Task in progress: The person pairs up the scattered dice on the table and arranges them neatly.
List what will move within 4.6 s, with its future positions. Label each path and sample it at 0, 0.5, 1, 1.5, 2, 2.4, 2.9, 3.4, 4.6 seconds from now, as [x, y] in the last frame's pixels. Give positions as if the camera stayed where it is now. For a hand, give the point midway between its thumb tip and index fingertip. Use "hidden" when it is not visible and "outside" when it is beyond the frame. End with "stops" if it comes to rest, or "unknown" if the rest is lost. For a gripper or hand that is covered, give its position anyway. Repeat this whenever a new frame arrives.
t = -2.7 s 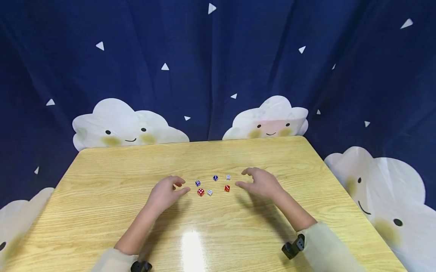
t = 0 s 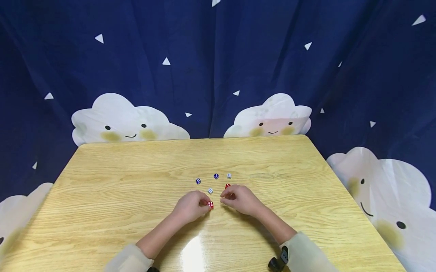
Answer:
right hand: [223, 200] [218, 204] [217, 206] [217, 206] [218, 204] [228, 194] [233, 187] [231, 188] [228, 191]

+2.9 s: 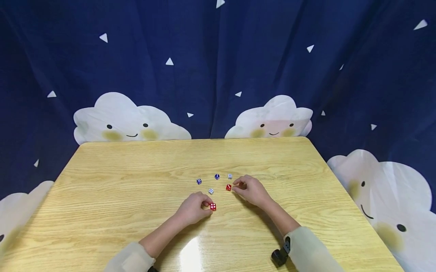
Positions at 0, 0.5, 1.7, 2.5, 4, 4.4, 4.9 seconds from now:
red die: [229, 187] [229, 187] [226, 192] [224, 197] [219, 205] stops
right hand: [234, 188] [231, 188] [229, 192] [228, 197] [223, 206] stops

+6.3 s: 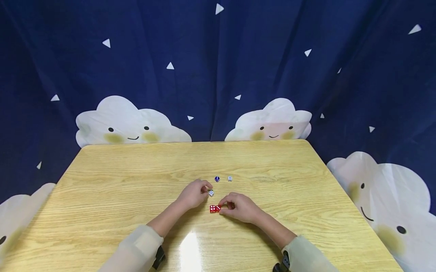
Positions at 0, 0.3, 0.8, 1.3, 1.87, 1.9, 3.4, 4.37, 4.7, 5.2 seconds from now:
left hand: [212, 192] [213, 194] [213, 196] [212, 199] stops
right hand: [221, 209] [221, 209] [221, 209] [221, 209] [221, 209] [221, 209] [234, 190] [234, 179] stops

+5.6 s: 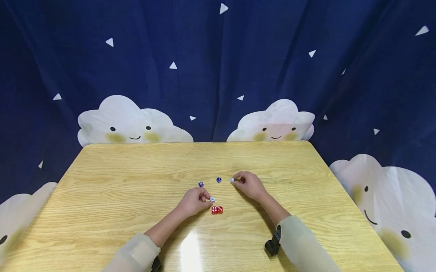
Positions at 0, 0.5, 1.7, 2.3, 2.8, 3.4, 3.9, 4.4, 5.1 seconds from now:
white die: [232, 180] [231, 181] [230, 184] [228, 186] [226, 189] [222, 192] [219, 195] [217, 198] [217, 198]
right hand: [234, 182] [233, 183] [232, 186] [230, 188] [228, 189] [225, 193] [221, 197] stops

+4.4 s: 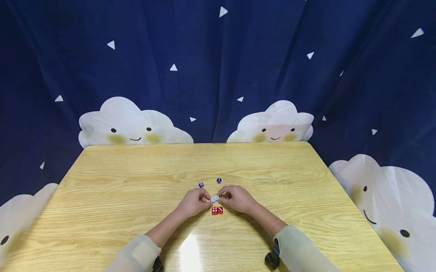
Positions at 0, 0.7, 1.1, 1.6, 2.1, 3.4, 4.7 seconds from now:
blue die: [201, 185] [201, 185] [201, 185] [201, 185] [201, 185] [204, 185] [210, 190]
left hand: [213, 202] [213, 202] [212, 201] [201, 190] [201, 185] [206, 186] [212, 191]

